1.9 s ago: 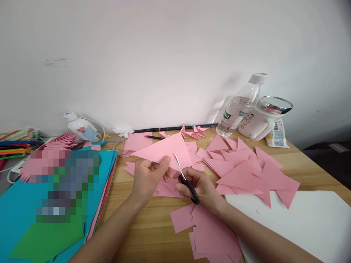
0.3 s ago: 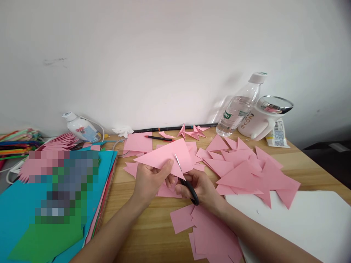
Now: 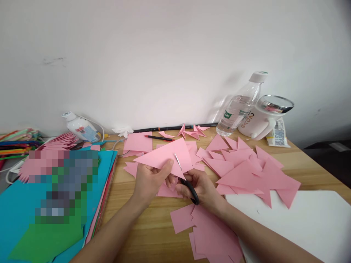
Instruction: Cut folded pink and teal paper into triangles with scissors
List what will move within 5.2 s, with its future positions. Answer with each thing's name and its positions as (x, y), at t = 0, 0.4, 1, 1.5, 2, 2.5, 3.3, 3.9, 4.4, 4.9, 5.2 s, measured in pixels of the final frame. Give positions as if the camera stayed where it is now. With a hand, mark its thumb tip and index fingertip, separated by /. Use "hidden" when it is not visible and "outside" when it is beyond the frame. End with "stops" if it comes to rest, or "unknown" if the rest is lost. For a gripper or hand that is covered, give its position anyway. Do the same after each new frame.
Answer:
black-handled scissors: (186, 183) (186, 182) (185, 182) (186, 180) (188, 180) (189, 180) (189, 180) (190, 181) (189, 179) (189, 178) (188, 176)
folded pink paper triangle: (166, 158) (165, 158) (166, 158) (165, 160) (166, 163) (166, 163) (167, 163) (170, 166) (170, 166) (170, 165) (162, 158)
left hand: (174, 162)/(175, 176) (174, 162)/(174, 174) (170, 159)/(169, 168) (171, 161)/(171, 172) (173, 161)/(172, 180) (173, 161)/(173, 182) (173, 162)/(173, 180) (177, 165)/(176, 182) (176, 164)/(175, 183) (177, 165)/(176, 183) (168, 157)/(168, 172)
right hand: (175, 194)/(179, 186) (174, 192)/(179, 187) (174, 195)/(177, 185) (175, 195)/(176, 179) (176, 190)/(178, 175) (176, 190)/(181, 177) (176, 193)/(187, 181) (177, 189)/(182, 175) (177, 186)/(180, 180) (175, 187)/(180, 183) (177, 183)/(184, 178)

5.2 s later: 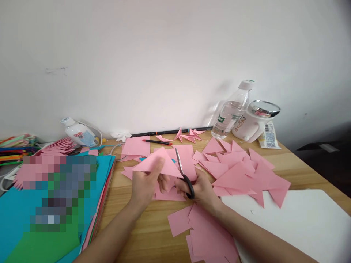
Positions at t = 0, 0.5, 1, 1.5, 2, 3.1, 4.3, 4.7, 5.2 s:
black-handled scissors: (185, 178) (186, 195) (221, 259) (191, 238) (193, 244) (203, 164) (187, 175) (180, 184) (182, 182)
folded pink paper triangle: (160, 161) (150, 144) (218, 155) (217, 164) stops
large folded pink paper: hidden hidden (173, 174) (173, 174) (173, 174) (174, 148) (163, 134) (157, 141) (162, 143)
left hand: (165, 161)/(165, 175) (160, 146)/(158, 153) (221, 157)/(222, 159) (166, 161)/(165, 157) (138, 181)/(141, 167) (158, 153)/(154, 151) (164, 145)/(164, 150) (172, 155)/(167, 154) (173, 157)/(170, 158)
right hand: (174, 186)/(181, 180) (194, 218)/(174, 199) outside outside/(160, 245) outside (193, 163)/(193, 160) (177, 182)/(174, 168) (173, 194)/(166, 178) (175, 196)/(172, 179)

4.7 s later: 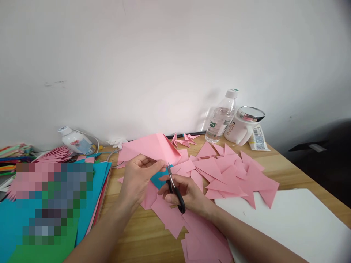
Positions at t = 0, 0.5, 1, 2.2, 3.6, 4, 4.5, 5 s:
large folded pink paper: (152, 148) (158, 149) (157, 150) (157, 150) (159, 151) (158, 152) (159, 151) (161, 153)
left hand: (165, 161)/(161, 161) (167, 163)/(164, 164) (167, 163)/(164, 163) (166, 161)/(164, 163) (165, 162)/(164, 164) (165, 162)/(163, 165) (164, 162)/(162, 168) (168, 166)/(167, 168)
right hand: (167, 199)/(161, 183) (169, 201)/(166, 185) (168, 199)/(164, 184) (168, 197)/(165, 187) (167, 198)/(164, 186) (167, 194)/(163, 187) (167, 193)/(163, 186) (167, 197)/(168, 187)

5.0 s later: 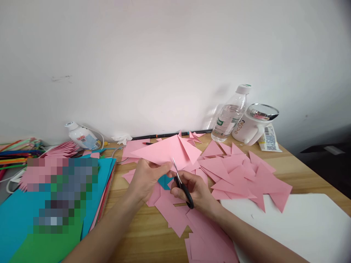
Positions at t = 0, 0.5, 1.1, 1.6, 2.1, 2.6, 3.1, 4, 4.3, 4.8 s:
large folded pink paper: (166, 150) (167, 151) (167, 151) (170, 154) (169, 154) (169, 154) (168, 154) (167, 155) (169, 158) (170, 158)
right hand: (171, 195)/(173, 185) (171, 195)/(172, 184) (173, 190)/(172, 185) (172, 194)/(179, 189) (172, 190)/(178, 189) (172, 192)/(181, 190) (172, 189)/(174, 186) (172, 189)/(176, 187) (173, 190)/(177, 185) (174, 190)/(179, 184)

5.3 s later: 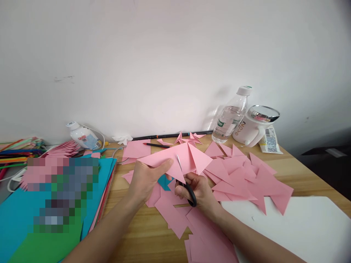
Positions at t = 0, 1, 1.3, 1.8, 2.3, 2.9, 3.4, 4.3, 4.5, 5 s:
black-handled scissors: (186, 183) (187, 183) (187, 183) (187, 183) (186, 181) (186, 181) (187, 180) (188, 180) (188, 180) (187, 191)
left hand: (172, 161)/(170, 169) (173, 162)/(171, 170) (173, 161)/(171, 167) (175, 164)/(173, 173) (175, 164)/(172, 173) (174, 165)/(172, 172) (177, 164)/(177, 171) (182, 166)/(178, 176) (183, 166)/(179, 177) (175, 161)/(170, 177)
right hand: (174, 189)/(184, 188) (174, 189)/(177, 187) (174, 189)/(183, 193) (173, 192)/(185, 182) (173, 189)/(184, 184) (172, 188)/(185, 187) (171, 189)/(185, 183) (172, 188)/(182, 180) (173, 187)/(182, 181) (171, 188)/(178, 186)

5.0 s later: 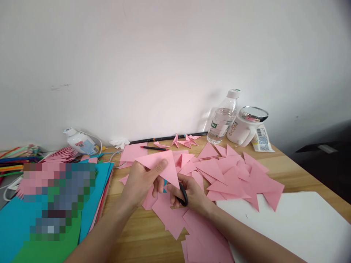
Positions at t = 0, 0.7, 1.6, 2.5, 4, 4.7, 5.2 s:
black-handled scissors: (182, 192) (183, 204) (195, 172) (190, 171) (177, 191) stops
large folded pink paper: (162, 164) (223, 157) stops
pointed folded pink paper piece: (185, 160) hidden (175, 161) (170, 158) (159, 152) stops
left hand: (168, 163)/(164, 180) (199, 161)/(207, 159) (173, 173)/(170, 177) (167, 165)/(165, 173) (171, 164)/(169, 174) stops
right hand: (166, 191)/(173, 188) (169, 191)/(172, 204) (181, 172)/(184, 163) (176, 175)/(182, 166) (168, 202)/(165, 189) (168, 202)/(168, 191) (168, 196)/(167, 189)

